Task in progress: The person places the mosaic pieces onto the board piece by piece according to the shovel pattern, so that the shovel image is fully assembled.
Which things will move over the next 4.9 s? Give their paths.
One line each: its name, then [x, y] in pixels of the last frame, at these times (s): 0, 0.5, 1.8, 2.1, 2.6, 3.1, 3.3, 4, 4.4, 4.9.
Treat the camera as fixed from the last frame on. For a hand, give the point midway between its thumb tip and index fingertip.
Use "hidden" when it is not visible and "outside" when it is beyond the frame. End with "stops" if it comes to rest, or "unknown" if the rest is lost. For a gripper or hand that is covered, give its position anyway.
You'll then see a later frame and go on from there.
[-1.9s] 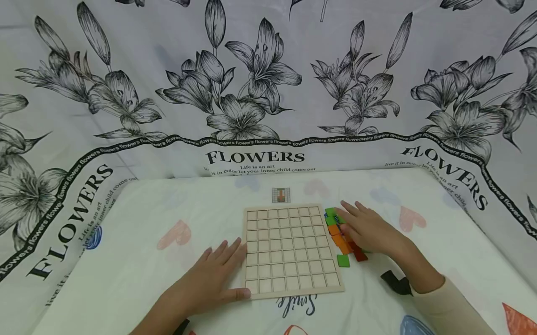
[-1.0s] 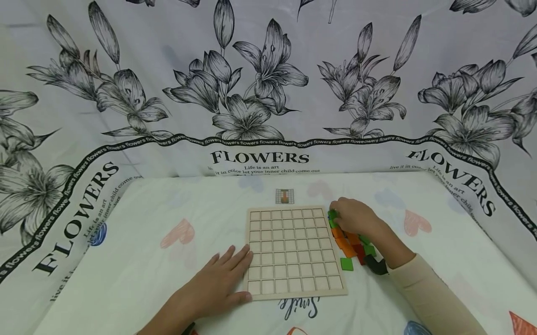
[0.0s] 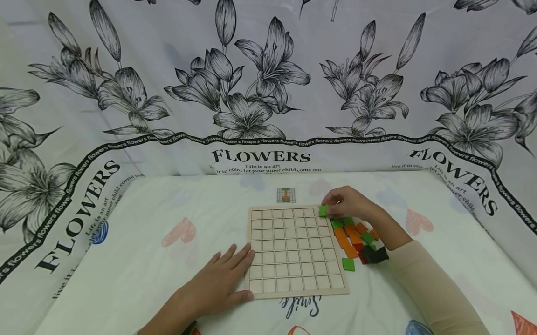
green square tile: [323, 211] [315, 210] [292, 211] [284, 211] [278, 214] stops
right hand: [320, 209] [312, 207] [288, 210] [281, 210] [275, 212] [273, 215] [274, 215] [273, 213] [313, 217] [330, 227]

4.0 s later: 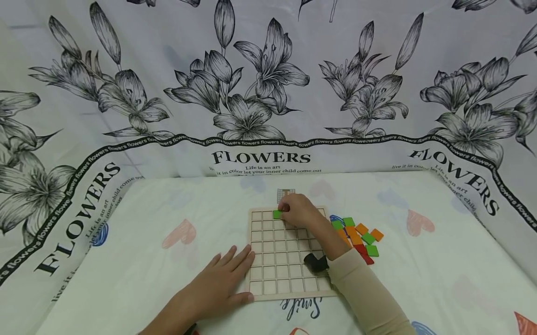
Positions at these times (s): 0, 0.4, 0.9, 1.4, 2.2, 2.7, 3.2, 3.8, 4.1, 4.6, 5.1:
green square tile: [337, 224] [337, 224] hidden hidden [338, 226] [338, 225] [330, 207] [315, 205] [308, 207] [295, 212] [290, 213]
right hand: [273, 215] [314, 218] [330, 228] [335, 225] [329, 225] [330, 224] [326, 204] [310, 201] [304, 203] [291, 209] [285, 211]

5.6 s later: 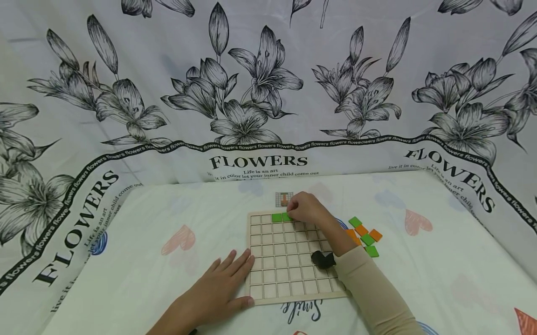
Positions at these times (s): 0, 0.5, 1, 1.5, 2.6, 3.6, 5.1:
green square tile: [355, 222] [355, 222] [355, 222] hidden [316, 210] [297, 215] [297, 216]
right hand: [283, 216] [288, 213] [339, 215] [343, 223] [313, 207] [293, 212] [333, 233]

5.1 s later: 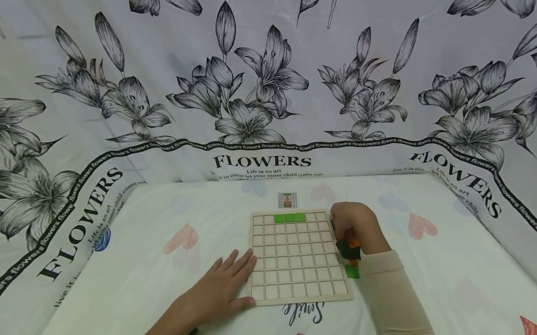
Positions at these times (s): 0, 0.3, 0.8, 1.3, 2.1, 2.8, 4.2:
orange square tile: hidden hidden [369, 230] [372, 233] [339, 215] [335, 215] [299, 226]
right hand: [336, 234] [334, 231] [369, 227] [366, 231] [336, 219] [332, 220] [297, 231]

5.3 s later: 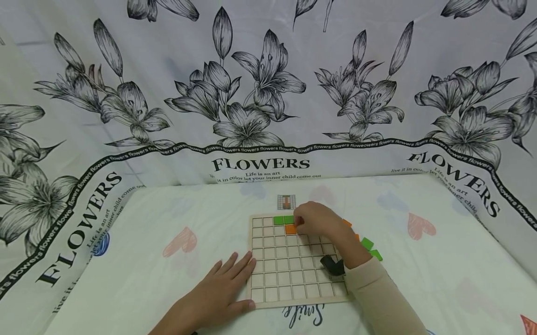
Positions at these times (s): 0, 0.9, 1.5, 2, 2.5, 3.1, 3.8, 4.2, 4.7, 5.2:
orange square tile: [348, 224] [343, 225] [341, 225] [332, 223] [318, 227] [302, 235] [290, 238] stops
right hand: [293, 229] [341, 229] [339, 227] [329, 228] [316, 231] [298, 238] [288, 243] [286, 243] [320, 244] [344, 244]

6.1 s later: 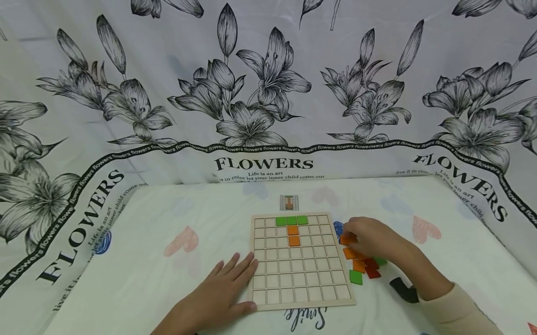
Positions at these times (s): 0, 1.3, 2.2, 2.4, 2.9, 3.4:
orange square tile: [349, 238] [319, 250] [306, 252] [301, 253] [296, 253] [294, 252]
right hand: [343, 245] [309, 254] [298, 260] [294, 260] [286, 260] [291, 265]

